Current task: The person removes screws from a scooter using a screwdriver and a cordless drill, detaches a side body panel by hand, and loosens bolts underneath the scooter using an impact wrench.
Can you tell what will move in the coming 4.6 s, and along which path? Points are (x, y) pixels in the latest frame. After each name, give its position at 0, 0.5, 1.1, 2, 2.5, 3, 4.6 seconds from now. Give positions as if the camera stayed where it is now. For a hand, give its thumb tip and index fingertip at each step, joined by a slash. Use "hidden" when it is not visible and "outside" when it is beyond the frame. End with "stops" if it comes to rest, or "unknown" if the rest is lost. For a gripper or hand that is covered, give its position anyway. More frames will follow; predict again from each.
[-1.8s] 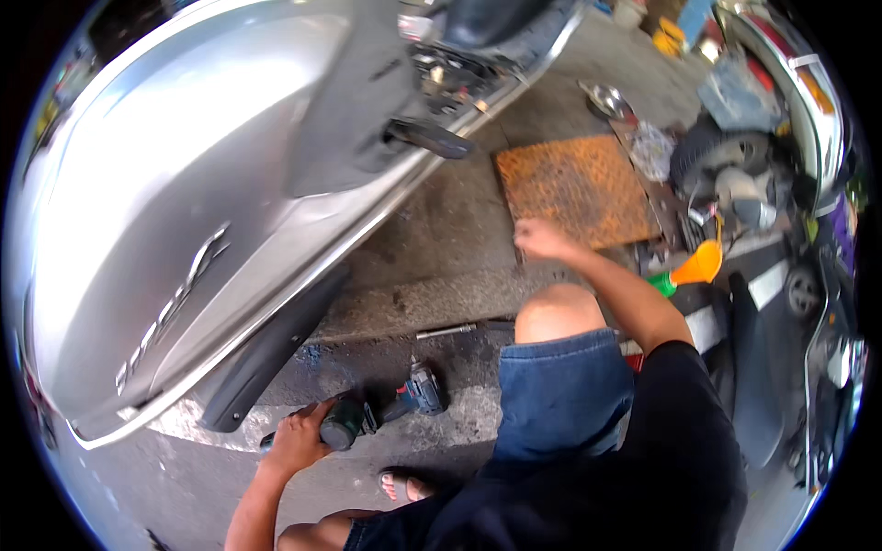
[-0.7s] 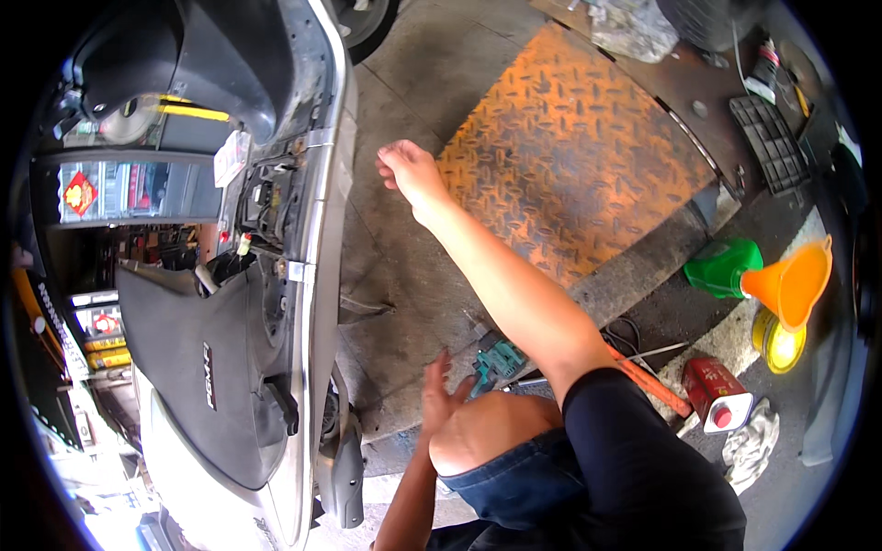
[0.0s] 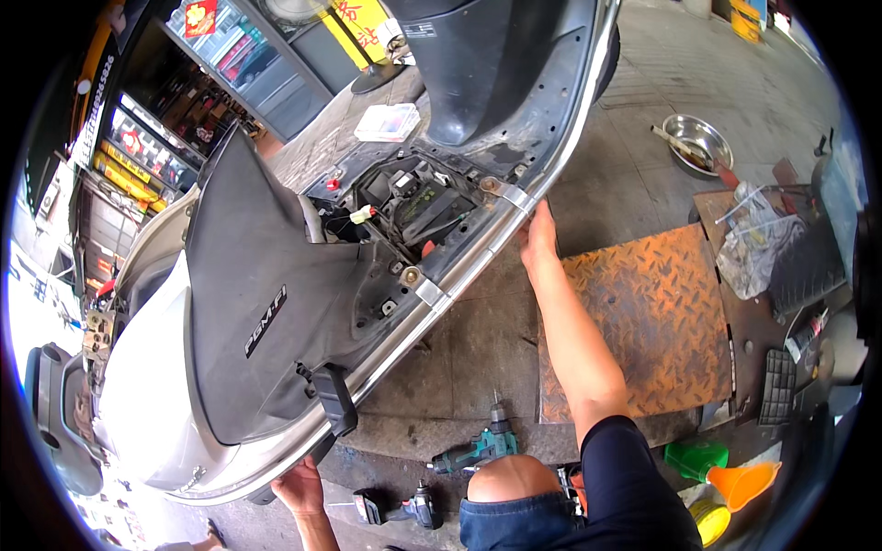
long silver scooter side panel: (411, 337) (422, 334) (434, 331) (444, 327) (433, 336) (440, 332) (395, 326)
left hand: (274, 467)/(278, 442) (283, 466)/(283, 439) (287, 447)/(291, 427) (330, 425)/(318, 419) (329, 422)/(311, 412) (294, 432)/(300, 415) (284, 511)/(282, 504)
right hand: (537, 196)/(522, 195) (547, 196)/(540, 190) (561, 179)/(547, 179) (568, 179)/(559, 176) (569, 176)/(548, 174) (568, 190)/(557, 183) (513, 194)/(503, 191)

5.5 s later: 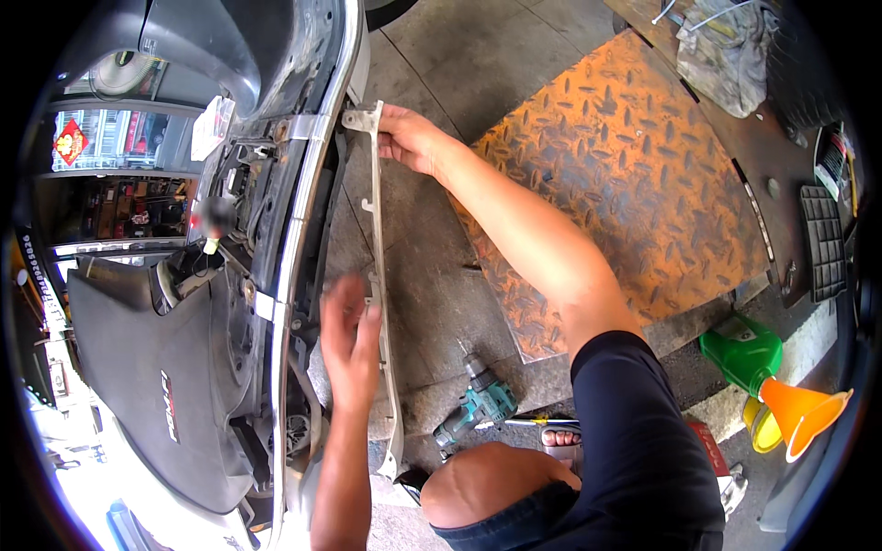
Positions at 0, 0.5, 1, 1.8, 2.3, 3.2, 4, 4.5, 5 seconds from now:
long silver scooter side panel: (382, 289) (383, 293) (391, 294) (382, 298) (385, 287) (391, 274) (388, 273) (395, 274) (399, 271)
left hand: (385, 310)/(364, 283) (411, 150)/(364, 103) (419, 152)/(370, 113) (396, 148)/(374, 114) (396, 154)/(372, 118) (389, 175)/(354, 161) (381, 156)/(354, 133) (381, 152)/(359, 130) (369, 134)/(368, 129)

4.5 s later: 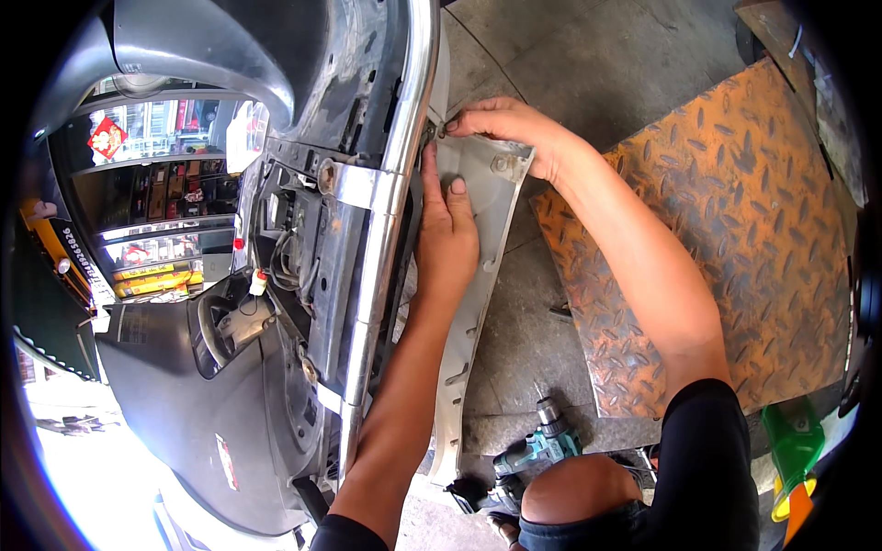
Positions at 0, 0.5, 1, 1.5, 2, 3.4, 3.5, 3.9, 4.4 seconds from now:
long silver scooter side panel: (469, 306) (474, 302) (475, 306) (472, 308) (468, 312) (470, 398) (480, 402) (494, 390) (525, 461)
left hand: (458, 180)/(427, 146) (442, 157)/(438, 142) (414, 135)/(446, 124) (413, 133)/(458, 135) (451, 203)/(450, 197) (459, 487)/(458, 477) (474, 511)/(472, 501) (533, 535)/(534, 513) (447, 493)/(444, 478)
right hand: (455, 126)/(447, 133) (455, 118)/(448, 127) (452, 115)/(441, 124) (446, 133)/(445, 146) (452, 139)/(435, 139) (673, 469)/(675, 463) (695, 466)/(696, 460) (684, 448)/(688, 439) (669, 484)/(673, 477)

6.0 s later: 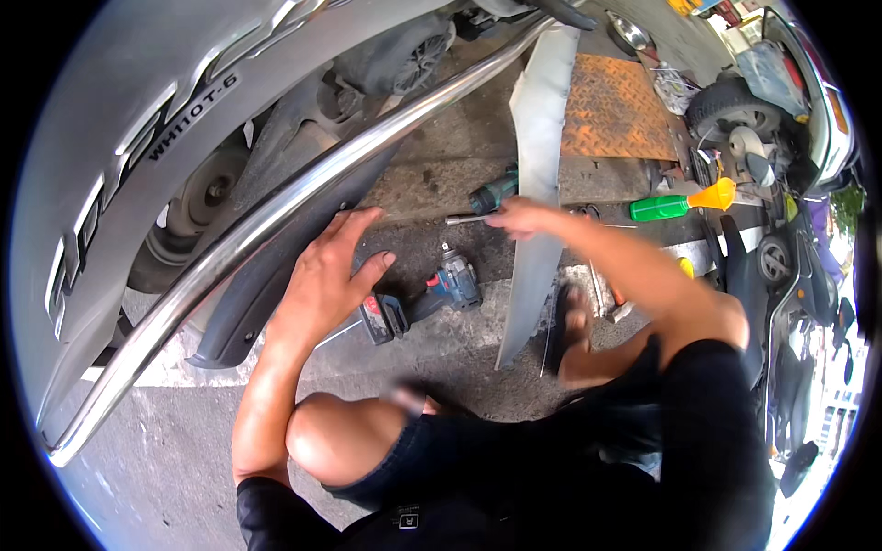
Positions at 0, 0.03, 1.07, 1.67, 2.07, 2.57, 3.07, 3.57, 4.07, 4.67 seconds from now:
teal cordless drill: (496, 191) (496, 191) (473, 172) (485, 115) (462, 99) (464, 93) (466, 87) (469, 95) (480, 91) (474, 87)
left hand: (385, 261)/(377, 216) (384, 260)/(376, 216) (465, 122)/(441, 113) (432, 47)/(439, 50) (414, 52)/(416, 51) (409, 44)/(438, 47) (398, 37)/(434, 34) (398, 34)/(427, 35) (417, 30)/(429, 30) (414, 28)/(428, 30)
right hand: (494, 214)/(502, 212) (476, 211)/(490, 216) (465, 234)/(445, 212) (500, 121)/(487, 112) (470, 108)/(466, 106) (479, 109)/(486, 88) (473, 106)/(469, 98) (477, 114)/(475, 101) (478, 104)/(472, 94) (470, 98)/(466, 85)

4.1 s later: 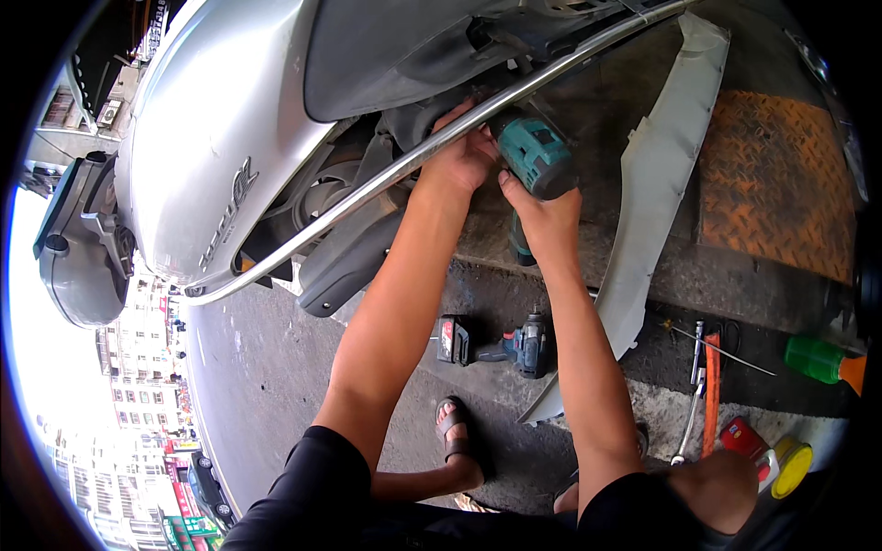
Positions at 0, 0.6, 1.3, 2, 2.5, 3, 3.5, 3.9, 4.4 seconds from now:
teal cordless drill: (532, 156) (530, 150) (539, 150) (601, 256) (715, 370) (665, 460) stops
steel socket extension: (696, 351) (696, 351) (696, 351) (696, 351) (696, 351) (696, 351) (696, 351) (693, 395) (485, 359)
left hand: (466, 94)/(483, 91) (468, 92)/(485, 90) (460, 89)/(481, 79) (543, 180)/(553, 181) (598, 341)/(605, 343) (628, 383)/(642, 366) (420, 342)/(430, 334) (466, 390)/(481, 374) (494, 371)/(502, 355)
right hand: (504, 175)/(514, 161) (499, 168)/(511, 150) (504, 169)/(514, 152) (587, 255)/(597, 226) (710, 379)/(720, 368) (676, 465)/(689, 446) (704, 363)/(719, 357) (699, 384)/(710, 389) (517, 365)/(514, 374)

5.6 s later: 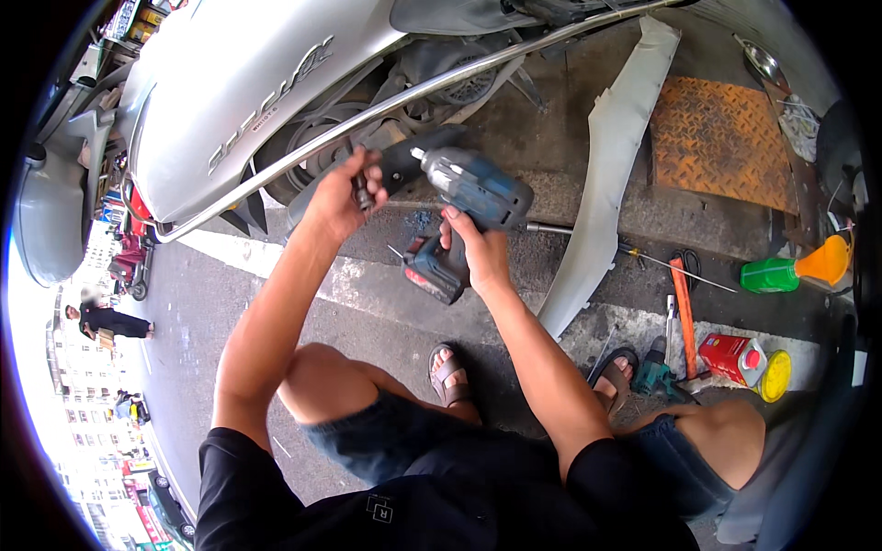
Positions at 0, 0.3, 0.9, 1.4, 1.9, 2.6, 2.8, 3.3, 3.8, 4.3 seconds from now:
blue-grey impact wrench: (469, 207) (447, 215) (457, 181) (464, 141) (473, 151) (482, 139) (482, 142) (528, 205) (540, 173) (531, 164)
steel socket extension: (362, 190) (379, 166) (425, 121) hidden hidden (429, 67) (443, 85) (475, 131) (478, 112) (474, 113)
left hand: (359, 151)/(379, 160) (351, 134)/(373, 136) (430, 99)/(437, 114) (430, 71)/(452, 83) (444, 84)/(449, 86) (448, 68)/(462, 74) (441, 66)/(456, 74) (502, 140)/(514, 149) (504, 116)/(517, 131) (497, 127)/(512, 140)
right hand: (455, 208)/(453, 210) (425, 220)/(433, 206) (432, 197)/(467, 156) (442, 152)/(456, 132) (449, 162)/(463, 142) (457, 144)/(460, 146) (457, 148)/(462, 145) (508, 200)/(513, 186) (511, 170)/(511, 165) (509, 166)/(509, 160)

